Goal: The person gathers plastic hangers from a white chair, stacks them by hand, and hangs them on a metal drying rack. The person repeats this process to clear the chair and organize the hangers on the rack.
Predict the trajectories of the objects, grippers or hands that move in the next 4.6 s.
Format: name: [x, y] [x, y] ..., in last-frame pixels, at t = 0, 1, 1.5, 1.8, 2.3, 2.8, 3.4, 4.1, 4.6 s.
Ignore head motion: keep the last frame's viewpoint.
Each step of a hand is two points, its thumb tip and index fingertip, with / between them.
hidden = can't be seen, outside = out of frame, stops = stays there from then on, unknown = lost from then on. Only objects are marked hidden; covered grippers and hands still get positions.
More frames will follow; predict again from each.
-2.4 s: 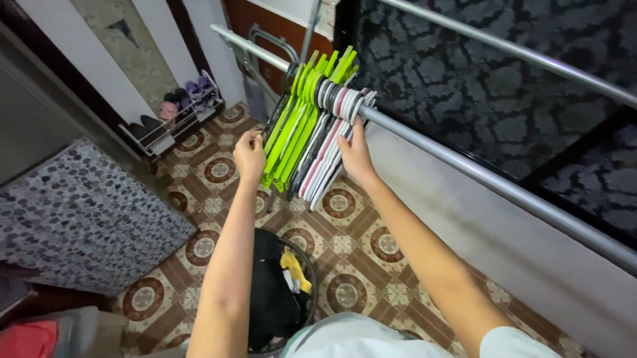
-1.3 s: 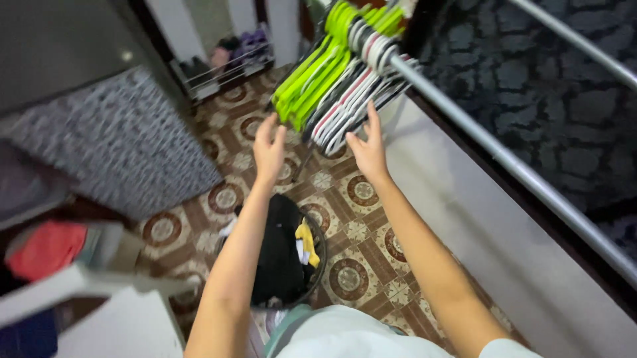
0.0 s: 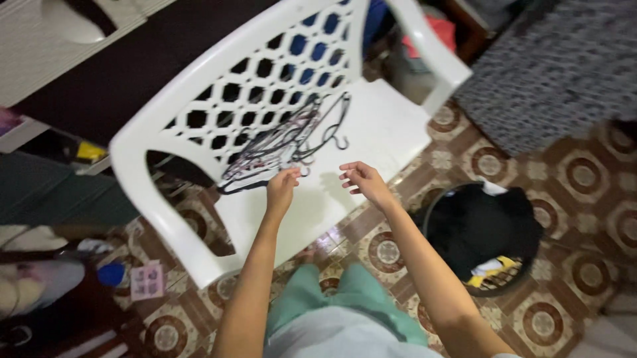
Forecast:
black plastic hanger: [322, 127] [326, 121] [325, 114] [319, 114] [263, 139] [239, 154] [268, 146] hidden hidden
stack of plastic hangers: hidden hidden hidden hidden hidden hidden hidden [224, 185] [203, 190]
black plastic hanger: [279, 134] [279, 134] [279, 134] [279, 134] [279, 134] [284, 126] [303, 137] hidden hidden
left hand: [294, 175]/[298, 171] [301, 155]/[303, 152] [323, 138]/[324, 130] [341, 135]/[336, 121] [266, 160]/[273, 169] [255, 163]/[261, 167] [294, 153]/[297, 145] [216, 179]/[233, 173] [195, 185]/[217, 187]
right hand: [349, 171]/[342, 169] [345, 145]/[344, 141] [347, 118]/[345, 119] [342, 115]/[341, 116] [309, 139]/[309, 142] [305, 132]/[302, 137] [301, 138]/[304, 142] [244, 133]/[245, 135] [246, 128]/[250, 132]

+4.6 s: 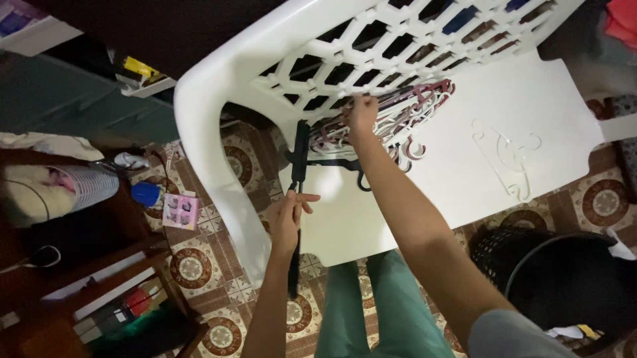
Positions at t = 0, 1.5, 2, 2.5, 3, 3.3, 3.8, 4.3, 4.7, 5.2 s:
stack of plastic hangers: [297, 199] [363, 192] [365, 210] [387, 219] [390, 214] [392, 213] [394, 218] [387, 220] [387, 202] [414, 179]
thin black plastic hanger: [363, 105] [371, 121] [368, 135] [398, 143] [405, 138] [412, 138] [419, 143] [395, 150] [384, 143] [415, 152]
dusty pink plastic hanger: hidden [397, 146] [391, 147] [423, 153] [442, 155] [445, 161] [454, 160] [481, 149] [475, 151] [463, 165]
left hand: [289, 191]/[315, 197] [367, 181]/[369, 168] [367, 191]/[368, 189] [383, 188]/[383, 199] [378, 183]/[381, 190] [379, 178]/[382, 187] [389, 179]/[390, 189] [381, 180]/[384, 185] [388, 186]/[391, 193] [443, 187]/[447, 185]
right hand: [354, 94]/[356, 101] [402, 179]/[398, 176] [391, 175]/[383, 183] [417, 189]/[417, 186] [431, 193]/[434, 193] [437, 194]/[434, 197] [445, 195]/[441, 196] [450, 187]/[447, 187] [460, 186]/[460, 184] [466, 198]/[463, 202]

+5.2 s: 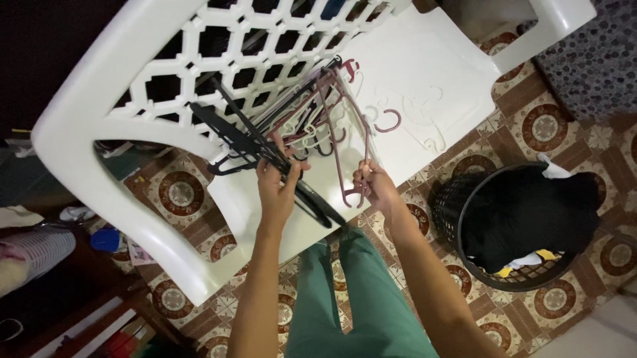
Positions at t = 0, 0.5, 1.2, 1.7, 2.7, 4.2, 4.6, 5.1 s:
stack of plastic hangers: [269, 164] [303, 188] [320, 180] [321, 133] [332, 141] [368, 137] [366, 127] [386, 125]
dusty pink plastic hanger: [348, 134] [338, 124] [369, 117] [349, 107] hidden hidden hidden hidden
white plastic hanger: hidden hidden hidden hidden [371, 81] [393, 110] [388, 110] [435, 94]
left hand: [299, 164]/[304, 160] [326, 153]/[328, 157] [345, 142]/[342, 143] [356, 125]/[359, 115] [356, 130]/[354, 95] [385, 127]/[392, 106] [390, 118]/[396, 115] [411, 117]/[415, 100]
right hand: [362, 164]/[359, 168] [376, 151]/[369, 139] [399, 133]/[401, 124] [384, 147]/[377, 141] [397, 136]/[405, 136] [422, 124]/[423, 128] [419, 120]/[426, 124] [434, 95]/[433, 95]

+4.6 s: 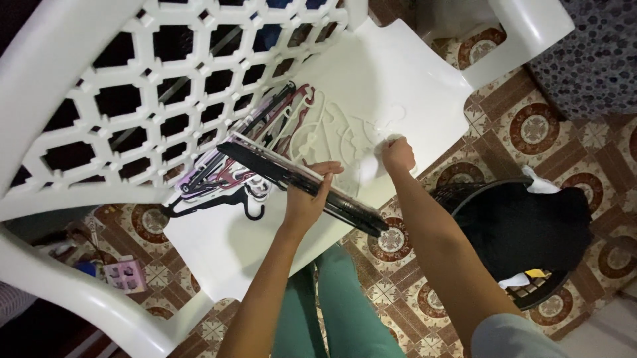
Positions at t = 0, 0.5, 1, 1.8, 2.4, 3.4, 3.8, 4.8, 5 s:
stack of plastic hangers: [303, 185] [322, 185] [326, 181] [283, 208] [262, 224] [213, 240] [233, 239] [196, 241] [193, 241]
white plastic hanger: [348, 139] [367, 157] hidden hidden hidden hidden hidden hidden hidden
small white plastic hanger: [376, 134] [376, 134] [376, 134] [376, 133] [279, 213] hidden hidden hidden hidden
white plastic hanger: [313, 134] [313, 134] [313, 134] [313, 134] [313, 134] [310, 134] [294, 179] hidden hidden
left hand: [329, 173]/[337, 167] [351, 174]/[355, 153] [355, 176]/[335, 137] [308, 201]/[318, 195] [288, 219]/[272, 186] [234, 231]/[241, 220] [257, 232]/[261, 213] [216, 232]/[201, 208] [215, 234]/[198, 210]
right hand: [387, 143]/[395, 147] [378, 145]/[376, 145] [400, 123]/[396, 119] [403, 155]/[398, 143] [321, 219]/[307, 204] [339, 149]/[336, 149] [311, 172]/[304, 170] [302, 170]/[310, 173] [308, 162]/[312, 166]

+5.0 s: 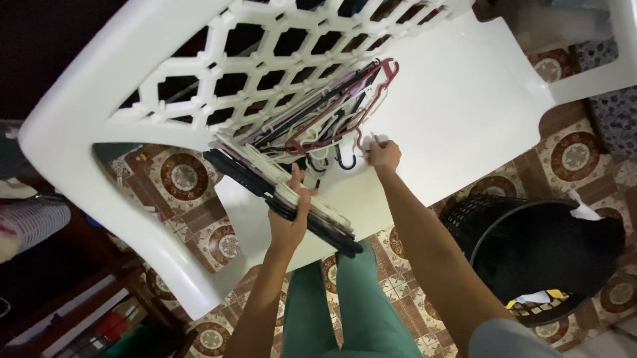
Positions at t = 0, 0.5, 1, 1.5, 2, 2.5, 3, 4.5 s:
stack of plastic hangers: [285, 197] [305, 201] [330, 201] [300, 222] [294, 223] [311, 219] [319, 214] [311, 236]
dark red plastic hanger: [348, 107] [395, 93] [330, 163] hidden hidden hidden hidden hidden
white plastic hanger: hidden [374, 125] [374, 125] [374, 125] [370, 119] [433, 109] [332, 252] hidden
black plastic hanger: hidden [321, 117] [321, 117] [321, 117] [321, 117] [321, 117] [321, 117] [391, 154]
left hand: [308, 194]/[294, 167] [337, 202]/[329, 172] [357, 224]/[351, 195] [329, 224]/[310, 178] [312, 222]/[314, 217] [344, 222]/[344, 200] [350, 228]/[339, 180] [344, 248]/[348, 209]
right hand: [374, 143]/[377, 148] [419, 136]/[413, 135] [349, 200]/[341, 186] [376, 161]/[371, 166] [377, 155]/[372, 153] [429, 134]/[421, 135] [352, 195]/[348, 187] [421, 171]/[419, 178]

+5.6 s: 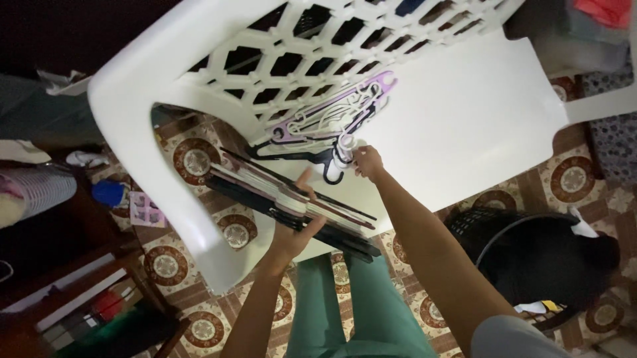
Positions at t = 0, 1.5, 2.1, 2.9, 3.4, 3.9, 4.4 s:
stack of plastic hangers: [294, 206] [310, 198] [285, 201] [323, 203] [326, 204] [285, 215] [283, 220]
lilac plastic hanger: [333, 107] [333, 107] [337, 106] [428, 104] [333, 187] hidden hidden
left hand: [324, 217]/[304, 172] [344, 217]/[310, 162] [322, 217]/[312, 192] [357, 226]/[353, 179] [355, 234]/[354, 200] [317, 230]/[282, 178] [322, 234]/[311, 202]
right hand: [354, 152]/[359, 149] [363, 141]/[358, 138] [359, 145]/[360, 150] [442, 142]/[440, 146] [358, 184]/[357, 173] [355, 167]/[357, 172] [365, 149]/[358, 152]

